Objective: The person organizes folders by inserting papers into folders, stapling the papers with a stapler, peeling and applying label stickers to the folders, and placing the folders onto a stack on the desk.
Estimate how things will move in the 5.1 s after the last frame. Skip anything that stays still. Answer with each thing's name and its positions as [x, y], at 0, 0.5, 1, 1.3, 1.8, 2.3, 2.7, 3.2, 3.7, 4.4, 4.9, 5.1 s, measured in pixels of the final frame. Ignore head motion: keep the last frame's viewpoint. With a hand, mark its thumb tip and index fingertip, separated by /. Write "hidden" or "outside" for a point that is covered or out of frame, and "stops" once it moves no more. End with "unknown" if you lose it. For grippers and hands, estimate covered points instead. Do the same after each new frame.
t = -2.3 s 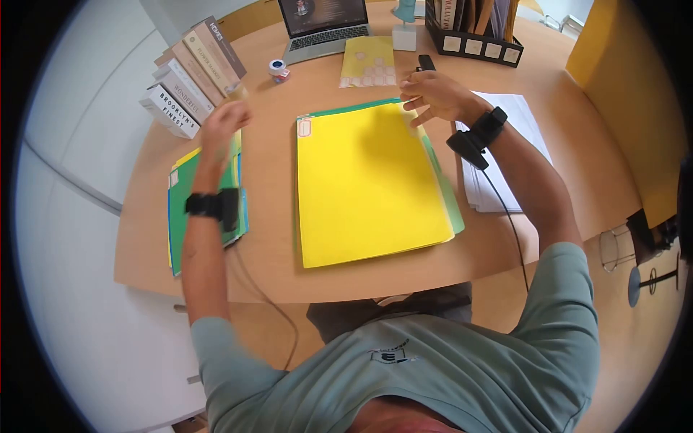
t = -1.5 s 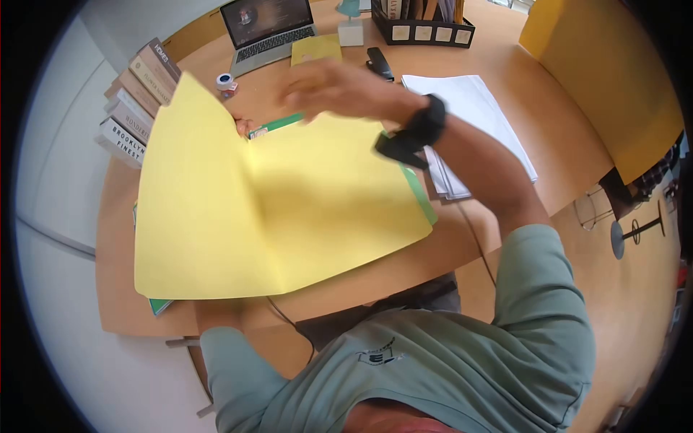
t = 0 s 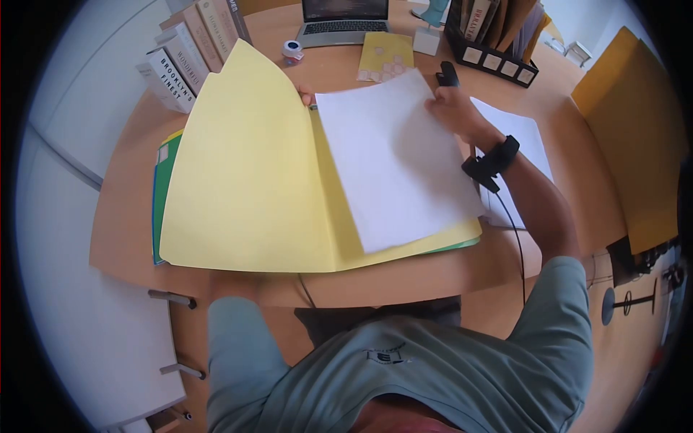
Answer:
yellow folder: [298, 189] [294, 191] [294, 189] [299, 186] [300, 182] [301, 182] [296, 181] [299, 185] [298, 179] [385, 178] stops
white paper sheet: [395, 162] [393, 179] [389, 179] [397, 183] [397, 183] [397, 183] [397, 183] [397, 183] [397, 183] hidden hidden hidden
black stapler: [447, 76] [447, 76] [447, 76] [450, 83] [415, 70] [367, 88] [368, 96] [365, 105] [435, 75] hidden hidden hidden
left hand: [281, 98]/[303, 96] [282, 95]/[305, 91] [281, 95]/[303, 91] [281, 92]/[304, 86] [280, 90]/[303, 85] [280, 88]/[304, 83] [277, 84]/[307, 86] [286, 90]/[308, 94] [311, 87]/[317, 93] [320, 107]/[303, 109] [313, 99]/[310, 109] [313, 97]/[312, 101]
right hand: [430, 103]/[436, 111] [429, 118]/[431, 122] [426, 120]/[437, 125] [452, 75]/[466, 75] [430, 75]/[420, 60] [380, 89]/[359, 81] [377, 101]/[359, 92] [376, 108]/[362, 98] [431, 72]/[432, 68] [409, 74]/[405, 71] [395, 76]/[390, 73] [395, 73]/[392, 70]

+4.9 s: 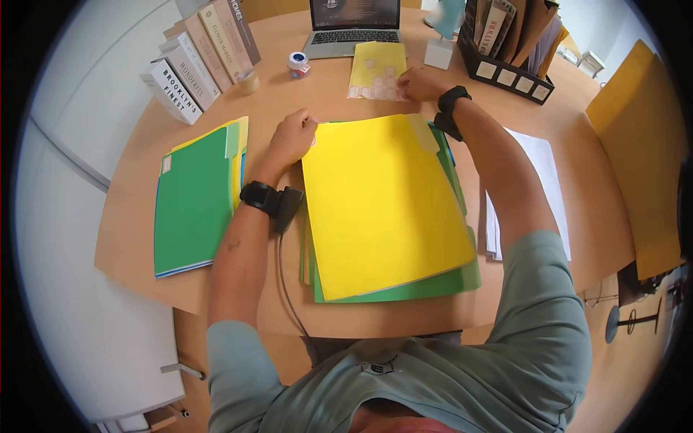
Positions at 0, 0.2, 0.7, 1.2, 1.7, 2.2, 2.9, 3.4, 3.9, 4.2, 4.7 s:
yellow folder: [384, 206] [385, 204] [386, 208] [400, 220] [399, 263] [201, 190] [158, 243] stops
green folder: [428, 287] [428, 287] [428, 287] [428, 287] [428, 287] [428, 287] [394, 215] [391, 229] [316, 210] [314, 210] hidden
white paper sheet: [533, 179] [533, 179] [533, 179] [533, 179] [533, 179] [533, 179] [533, 179] [533, 179] [533, 179] [536, 206] [565, 174]
left hand: [315, 119]/[313, 129] [316, 117]/[314, 121] [309, 114]/[319, 118] [318, 105]/[327, 110] [325, 131]/[329, 135] [154, 185]/[162, 185] [353, 123]/[356, 123] [297, 96]/[315, 92] [277, 119]/[299, 108] [275, 120]/[297, 108] unknown
right hand: [404, 92]/[400, 89] [404, 89]/[402, 86] [400, 83]/[401, 82] [330, 87]/[337, 84] [376, 58]/[369, 53] [447, 98]/[437, 101] [460, 130]/[450, 132] [399, 71]/[360, 76] [544, 157]/[560, 146] [550, 175]/[558, 176] [601, 118]/[594, 123]

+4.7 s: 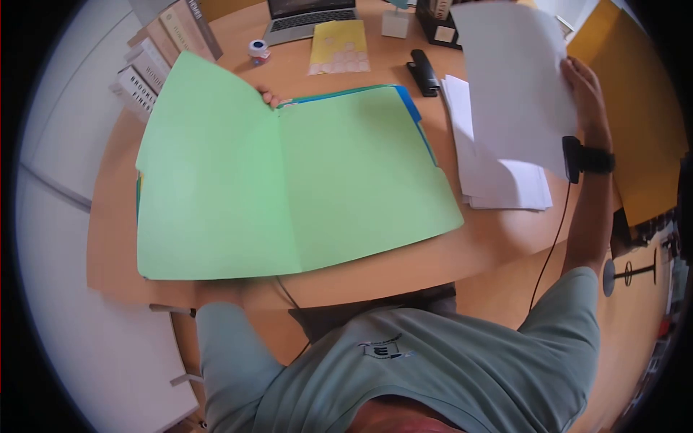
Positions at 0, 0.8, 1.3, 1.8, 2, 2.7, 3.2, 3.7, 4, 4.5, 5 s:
white paper sheet: [514, 87] [367, 79] [369, 163] [357, 174] [360, 175] stops
black stapler: [422, 73] [422, 73] [422, 73] [422, 73] [422, 73] [422, 73] [417, 67] [401, 63] [351, 76] [346, 85] [340, 94]
right hand: [562, 59]/[555, 65] [444, 39]/[436, 37] [403, 98]/[408, 105] [397, 111]/[401, 108] [397, 114]/[403, 102] [396, 118]/[404, 104] [412, 87]/[422, 79] [411, 62]/[407, 54] [372, 71]/[350, 64] [361, 86]/[340, 80] [357, 94]/[340, 87]

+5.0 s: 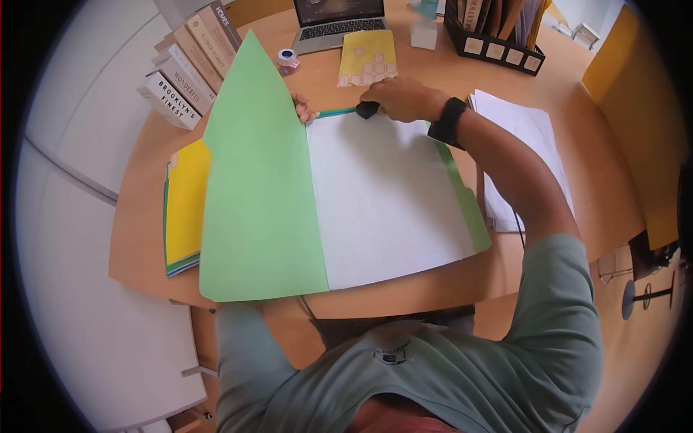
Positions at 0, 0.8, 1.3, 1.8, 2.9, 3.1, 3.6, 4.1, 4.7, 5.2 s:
green folder: hidden [389, 189] [380, 191] [366, 188] [369, 202] [359, 199] [390, 192] [219, 176] [204, 203] [204, 203]
blue folder: [434, 115] [434, 115] [434, 115] [434, 115] [434, 115] [434, 115] [434, 115] [434, 115] [434, 115] [389, 191]
black stapler: [369, 109] [450, 99] hidden hidden [449, 88] stops
right hand: [386, 109]/[369, 101] [444, 79]/[447, 75] [384, 69]/[385, 70] [381, 80]/[392, 82] [306, 120]/[310, 113] [316, 91]/[317, 88] [349, 62]/[348, 64] [443, 46]/[439, 46] [510, 103]/[496, 107] [455, 114]/[448, 127]

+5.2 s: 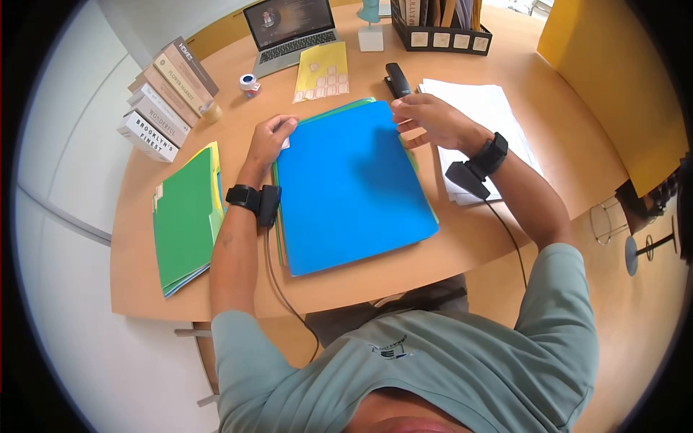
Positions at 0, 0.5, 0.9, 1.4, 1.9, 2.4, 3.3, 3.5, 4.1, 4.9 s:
blue folder: [353, 187] [349, 199] [286, 203] [285, 203] [291, 203] [289, 205] [278, 207] stops
white paper sheet: [480, 130] [480, 130] [480, 130] [480, 139] [413, 85] [283, 160] [302, 187] [304, 186] [315, 186] [334, 185]
left hand: [294, 122]/[297, 122] [255, 109]/[272, 104] [237, 134]/[256, 125] [237, 136]/[258, 126] [239, 135]/[259, 129] [233, 134]/[252, 128] [233, 128]/[252, 124] [232, 128]/[251, 125] [234, 125]/[252, 122] [234, 123]/[249, 116]
right hand: [393, 103]/[392, 116] [297, 89]/[278, 95] [433, 100]/[432, 92] [504, 111]/[516, 113] [474, 37]/[471, 46] [363, 84]/[367, 92] [371, 124]/[376, 128] [369, 125]/[378, 130] [375, 127]/[384, 121] [385, 74]/[385, 68]

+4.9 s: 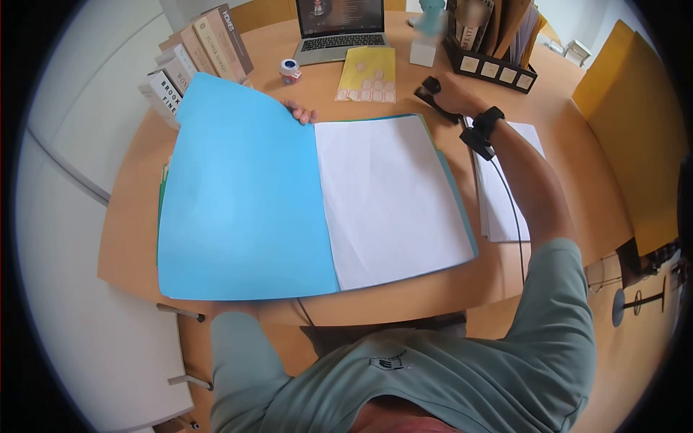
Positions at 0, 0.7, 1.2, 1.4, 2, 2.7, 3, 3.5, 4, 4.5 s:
blue folder: [303, 204] [302, 204] [300, 207] [300, 208] [286, 195] [373, 201] [374, 202] [376, 197] [382, 193] [386, 189]
black stapler: [435, 99] [366, 110] [357, 123] [357, 123] [425, 91] [443, 92] [450, 93] [450, 93] [450, 93] hidden
left hand: [275, 109]/[293, 105] [276, 106]/[293, 103] [279, 108]/[302, 105] [278, 111]/[302, 106] [289, 105]/[307, 113] [300, 137]/[293, 131] [293, 130]/[293, 133] [295, 126]/[301, 129] [312, 121]/[318, 121] [333, 133]/[342, 135]
right hand: [438, 93]/[437, 88] [380, 109]/[356, 105] [370, 125]/[360, 120] [370, 126]/[362, 120] [421, 88]/[420, 82] [392, 87]/[391, 88] [388, 97]/[386, 96] [387, 94]/[387, 96] [322, 98]/[320, 96] [368, 66]/[364, 69]

